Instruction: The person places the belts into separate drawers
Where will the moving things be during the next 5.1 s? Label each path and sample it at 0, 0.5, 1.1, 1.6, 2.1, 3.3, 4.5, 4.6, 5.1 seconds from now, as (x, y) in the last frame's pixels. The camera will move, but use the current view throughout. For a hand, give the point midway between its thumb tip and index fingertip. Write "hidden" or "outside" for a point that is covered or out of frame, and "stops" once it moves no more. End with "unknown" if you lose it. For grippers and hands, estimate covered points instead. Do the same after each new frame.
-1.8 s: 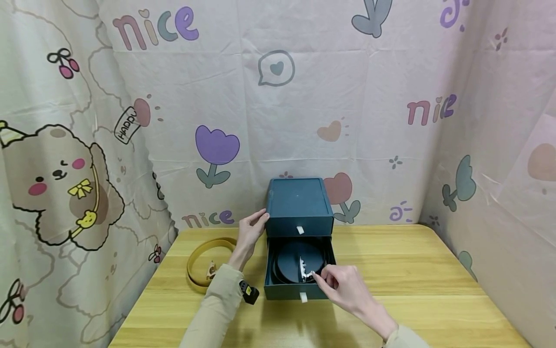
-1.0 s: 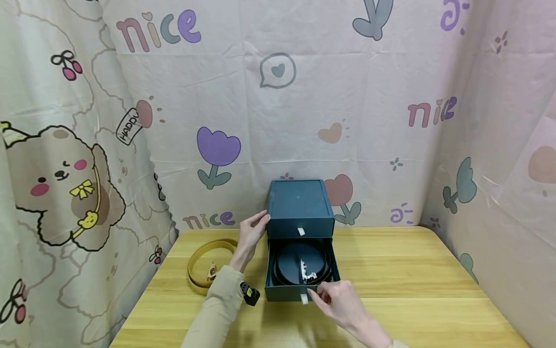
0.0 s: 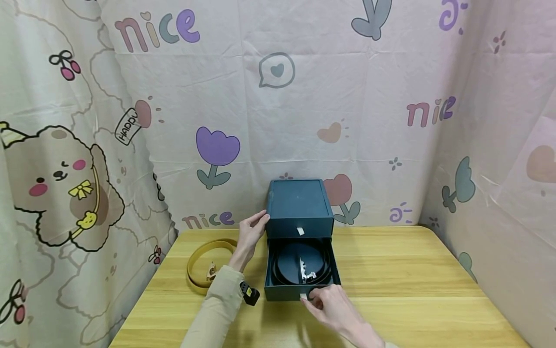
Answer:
teal drawer with white tab: (302, 275) (303, 274) (302, 275) (302, 274) (301, 272) (300, 268) (299, 265) stops
right hand: (302, 311) (299, 311) (300, 311) (300, 310) (300, 308) (299, 301) (296, 292) (296, 291) (296, 288)

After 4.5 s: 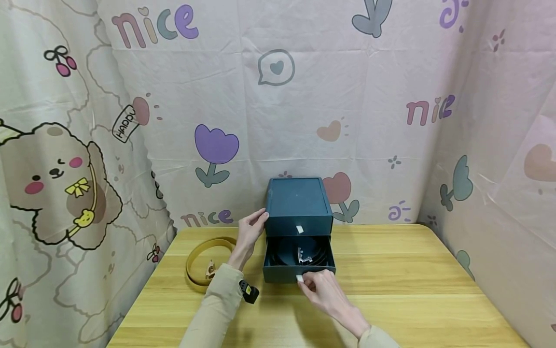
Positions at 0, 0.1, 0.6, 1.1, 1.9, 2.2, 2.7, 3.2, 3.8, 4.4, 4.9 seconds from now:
teal drawer with white tab: (299, 263) (299, 262) (299, 261) (299, 260) (299, 257) (299, 256) (299, 255) (299, 254) (299, 252) stops
right hand: (295, 290) (295, 289) (295, 286) (295, 283) (295, 278) (295, 277) (294, 274) (294, 272) (294, 269) (295, 267) (295, 264)

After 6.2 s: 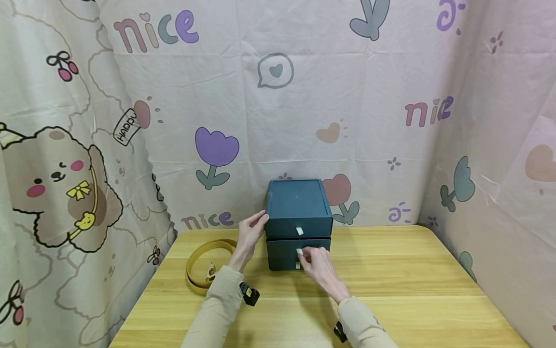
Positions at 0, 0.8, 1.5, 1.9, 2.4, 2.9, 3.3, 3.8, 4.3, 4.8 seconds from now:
right hand: (295, 261) (295, 258) (295, 257) (294, 257) (293, 256) (293, 254) (296, 248) (307, 228) (323, 209) (322, 209)

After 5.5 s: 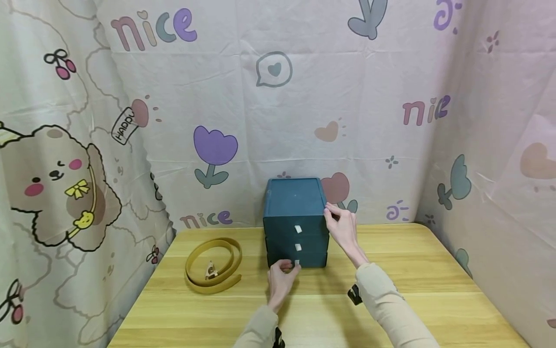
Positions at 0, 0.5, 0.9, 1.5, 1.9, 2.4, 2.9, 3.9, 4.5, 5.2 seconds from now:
left hand: (291, 267) (294, 269) (294, 268) (294, 267) (295, 268) (294, 270) (294, 271) (294, 277) (295, 280) (295, 283)

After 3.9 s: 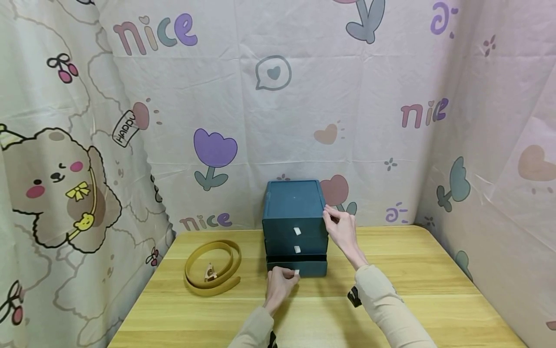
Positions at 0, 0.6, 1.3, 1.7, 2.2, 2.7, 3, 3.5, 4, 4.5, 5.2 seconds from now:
teal drawer with white tab: (296, 266) (297, 268) (297, 270) (297, 270) (297, 272) (297, 273) (297, 275) (298, 277) stops
left hand: (293, 279) (294, 282) (294, 285) (294, 289) (294, 292) (294, 296) (293, 297) (294, 300) (294, 302) (294, 305) (295, 309)

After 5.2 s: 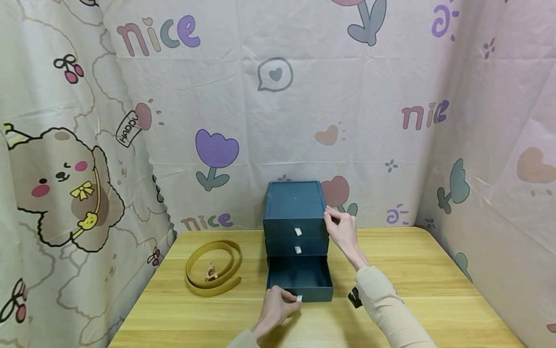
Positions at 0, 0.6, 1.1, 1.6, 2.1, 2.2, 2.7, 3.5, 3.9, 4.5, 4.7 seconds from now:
left hand: (296, 309) (297, 314) (296, 317) (296, 319) (295, 314) (292, 310) (267, 291) (233, 284) (230, 282) stops

